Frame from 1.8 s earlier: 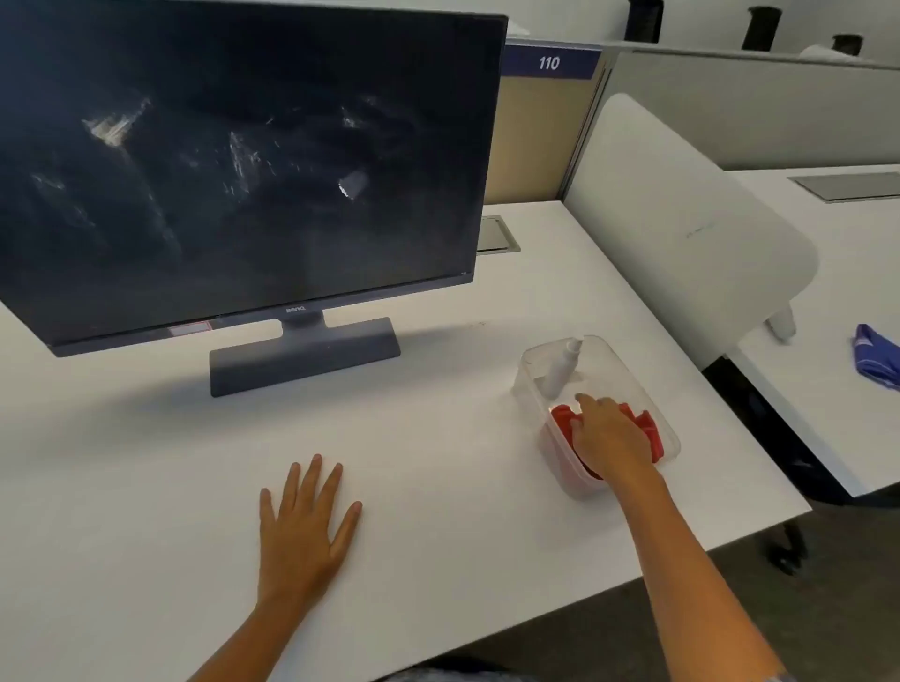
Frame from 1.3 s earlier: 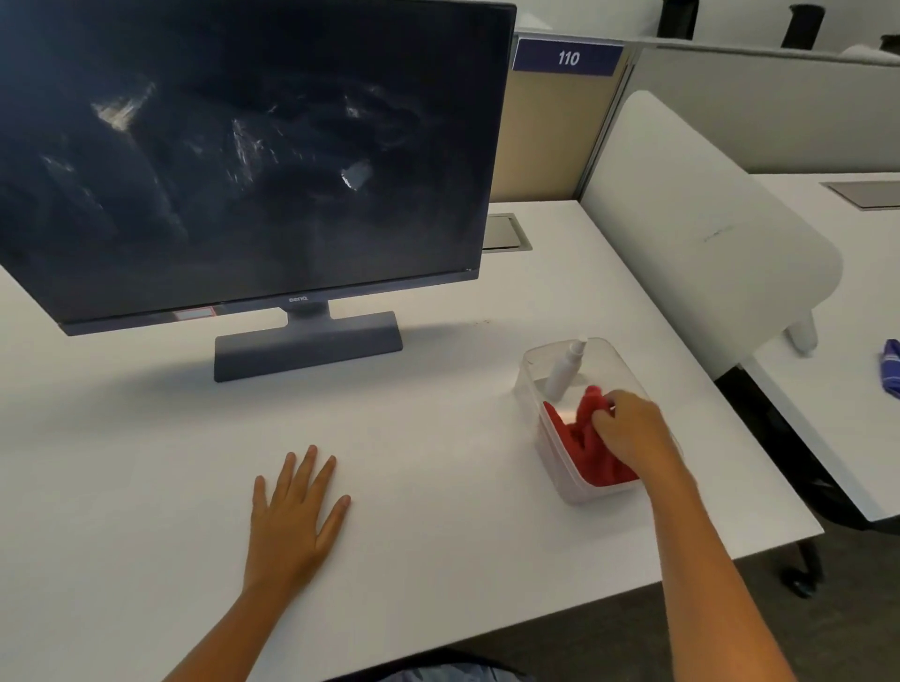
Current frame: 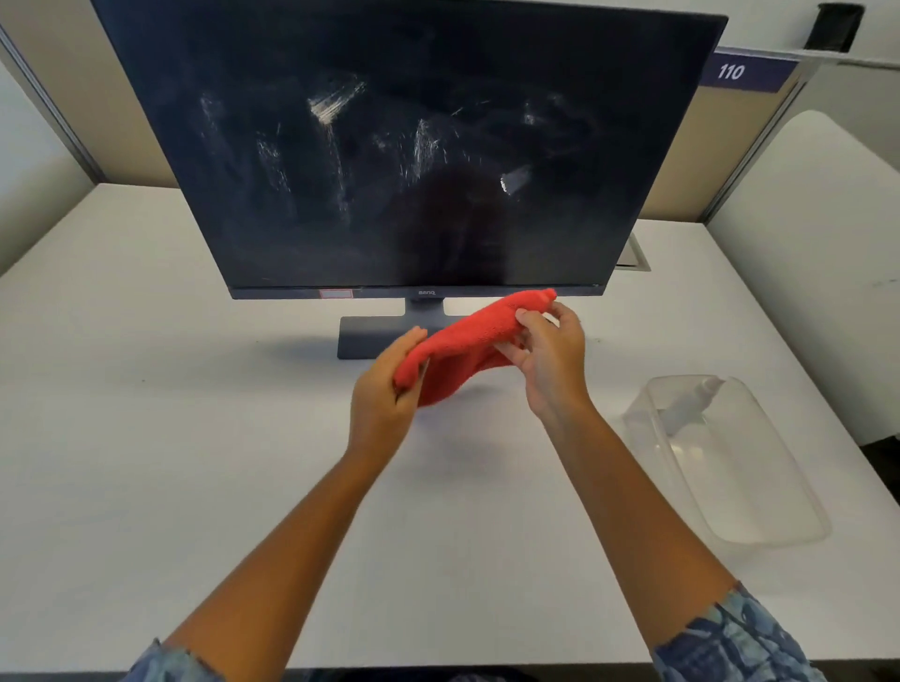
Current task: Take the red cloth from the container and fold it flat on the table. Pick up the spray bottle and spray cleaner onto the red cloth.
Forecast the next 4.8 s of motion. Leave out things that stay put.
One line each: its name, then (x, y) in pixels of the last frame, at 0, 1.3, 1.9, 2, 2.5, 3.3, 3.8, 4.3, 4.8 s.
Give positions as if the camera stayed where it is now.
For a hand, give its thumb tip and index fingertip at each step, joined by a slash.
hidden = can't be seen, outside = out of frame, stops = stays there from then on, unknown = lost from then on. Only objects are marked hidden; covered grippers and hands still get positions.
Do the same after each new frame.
red cloth: (471, 345) (475, 478) stops
small white spray bottle: (690, 405) (690, 405) (690, 405) (690, 405) (694, 402) (534, 485) (483, 521) stops
left hand: (419, 363)/(417, 330) (444, 450)/(431, 406) (441, 456)/(423, 414) (440, 456)/(424, 416) (439, 456)/(424, 419) (430, 451)/(422, 420) stops
right hand: (520, 312)/(532, 300) (448, 446)/(457, 409) (552, 403)/(564, 370) (634, 377)/(658, 349) (672, 394)/(705, 396) (519, 433)/(507, 465) (467, 467)/(450, 492) (474, 474)/(450, 483) (484, 472)/(460, 486)

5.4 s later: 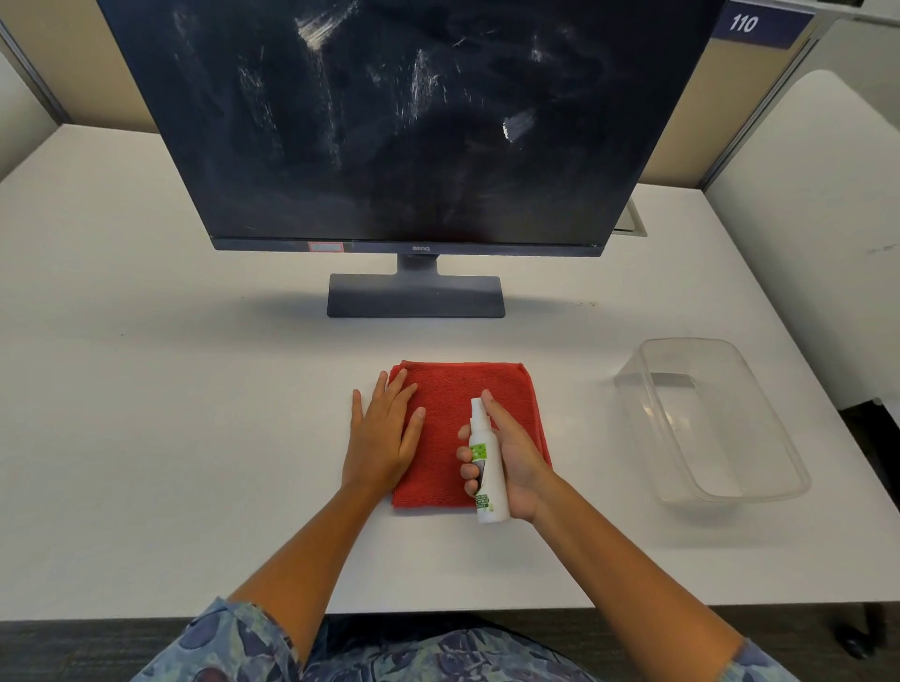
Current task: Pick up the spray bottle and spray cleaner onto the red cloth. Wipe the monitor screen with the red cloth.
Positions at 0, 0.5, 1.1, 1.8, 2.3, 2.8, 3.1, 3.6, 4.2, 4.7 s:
red cloth: (464, 432) (464, 432) (464, 432) (464, 432) (464, 432) (464, 432) (464, 432) (455, 407) (277, 118) (288, 151)
small white spray bottle: (487, 463) (473, 457) (484, 493) (556, 439) (604, 411) (603, 413) (603, 413) (603, 413) (603, 413) hidden
left hand: (420, 407)/(414, 381) (417, 406)/(413, 382) (419, 405)/(413, 381) (421, 407)/(415, 383) (422, 408)/(418, 387) (427, 423)/(429, 406) (430, 507)/(432, 460) (403, 397)/(406, 380) (235, 24)/(267, 26) outside
right hand: (479, 392)/(462, 440) (452, 391)/(459, 438) (460, 427)/(470, 472) (550, 421)/(554, 408) (575, 407)/(610, 386) (532, 444)/(552, 401) (467, 544)/(444, 515) (376, 503)/(390, 423) (240, 171)/(265, 96) (258, 127)/(291, 62)

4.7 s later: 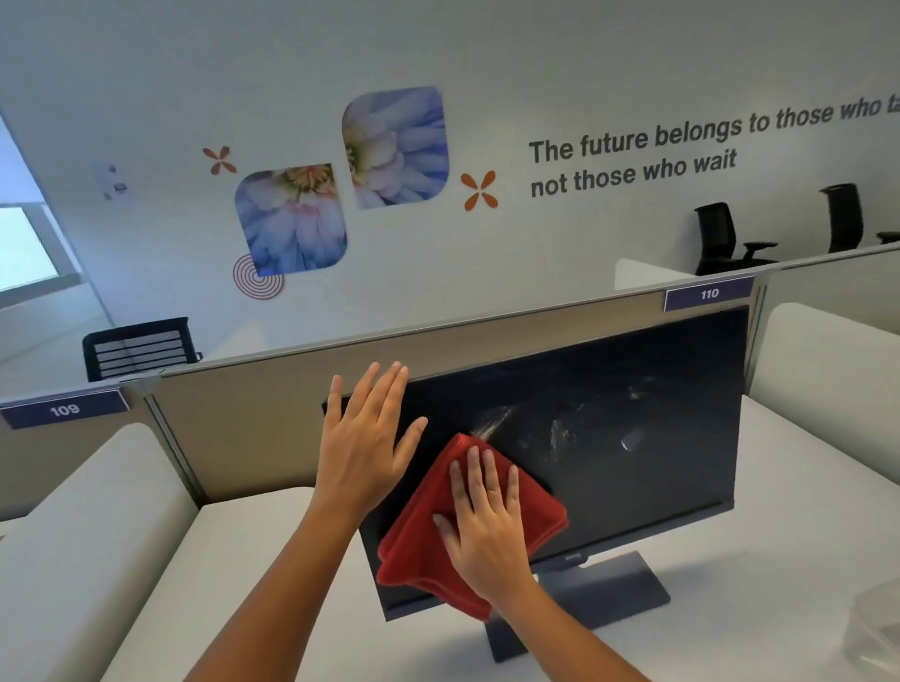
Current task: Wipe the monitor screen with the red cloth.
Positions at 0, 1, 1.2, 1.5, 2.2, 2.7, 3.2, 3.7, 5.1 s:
red cloth: (470, 523) (428, 545) (432, 546) (547, 471) (493, 462) (499, 495) (535, 526) (630, 444) (512, 485)
left hand: (423, 419)/(404, 376) (423, 428)/(398, 375) (428, 441)/(397, 383) (424, 441)/(393, 388) (427, 430)/(394, 385) (426, 424)/(397, 380) (430, 427)/(400, 387) (435, 432)/(410, 393) (437, 430)/(411, 383)
right hand: (437, 507)/(460, 454) (361, 555)/(370, 505) (379, 534)/(384, 482) (528, 438)/(568, 398) (444, 455)/(475, 401) (455, 482)/(462, 431) (494, 529)/(489, 483) (594, 414)/(625, 371) (464, 472)/(467, 422)

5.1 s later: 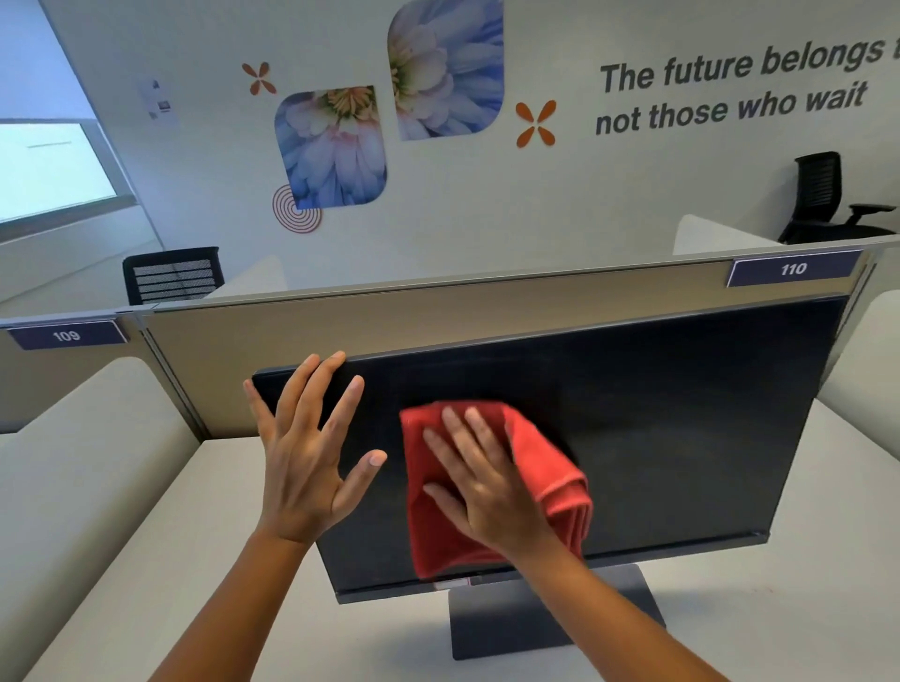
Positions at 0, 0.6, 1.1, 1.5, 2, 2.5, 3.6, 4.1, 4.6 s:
red cloth: (489, 488) (507, 570) (503, 470) (528, 543) (734, 428) (456, 420) (663, 560) (767, 416) (561, 489)
left hand: (383, 427)/(359, 363) (385, 430)/(360, 370) (383, 427)/(354, 368) (388, 427)/(354, 364) (381, 432)/(343, 360) (306, 413)/(267, 359) (305, 411)/(269, 362) (283, 428)/(261, 426) (403, 461)/(351, 420)
right hand: (428, 471)/(435, 414) (458, 593)/(444, 538) (433, 476)/(449, 413) (483, 526)/(495, 469) (749, 365)/(814, 367) (350, 422)/(407, 358) (608, 527)/(639, 502) (711, 372)/(776, 337) (508, 461)/(533, 414)

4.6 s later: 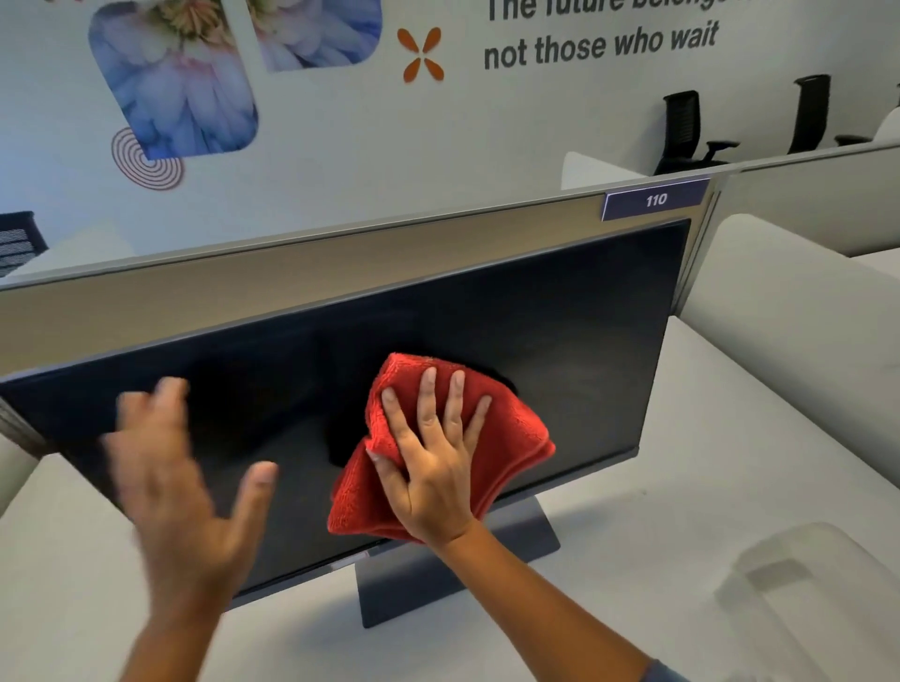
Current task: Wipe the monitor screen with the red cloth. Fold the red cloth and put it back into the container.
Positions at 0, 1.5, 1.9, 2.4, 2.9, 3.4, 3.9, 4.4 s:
red cloth: (436, 450) outside outside outside outside outside outside outside
left hand: (248, 453)/(181, 414) outside/(428, 637) outside outside outside outside outside outside
right hand: (379, 429)/(400, 375) (512, 675)/(515, 658) outside outside outside outside outside outside

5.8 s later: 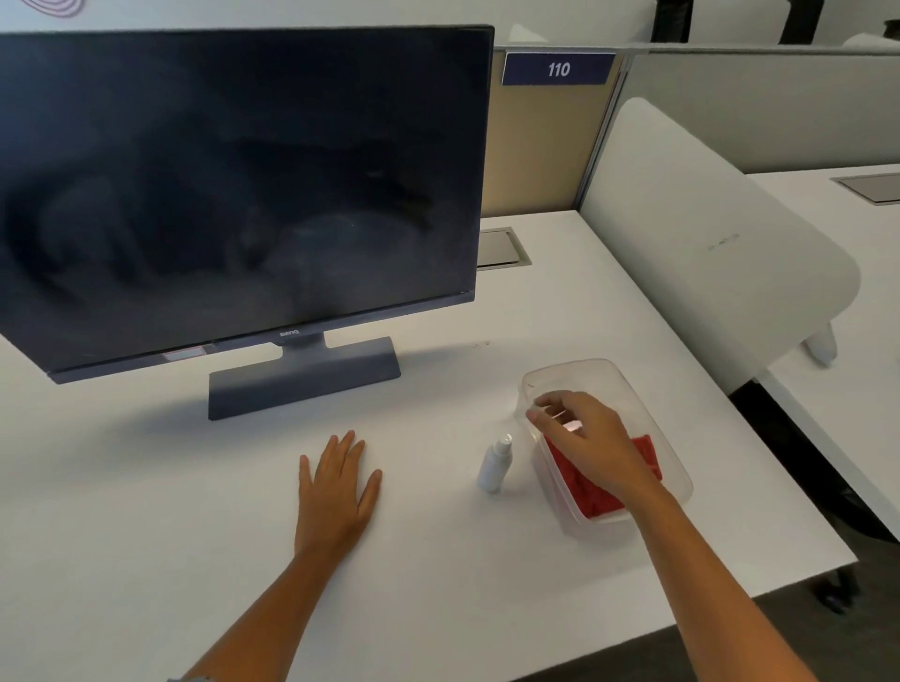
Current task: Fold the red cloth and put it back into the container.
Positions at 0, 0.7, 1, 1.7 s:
small white spray bottle: (495, 464) (495, 460) (525, 396) (571, 394)
right hand: (532, 409)/(535, 402) (496, 444)/(492, 423) (530, 384)/(539, 356) (572, 381)/(581, 356)

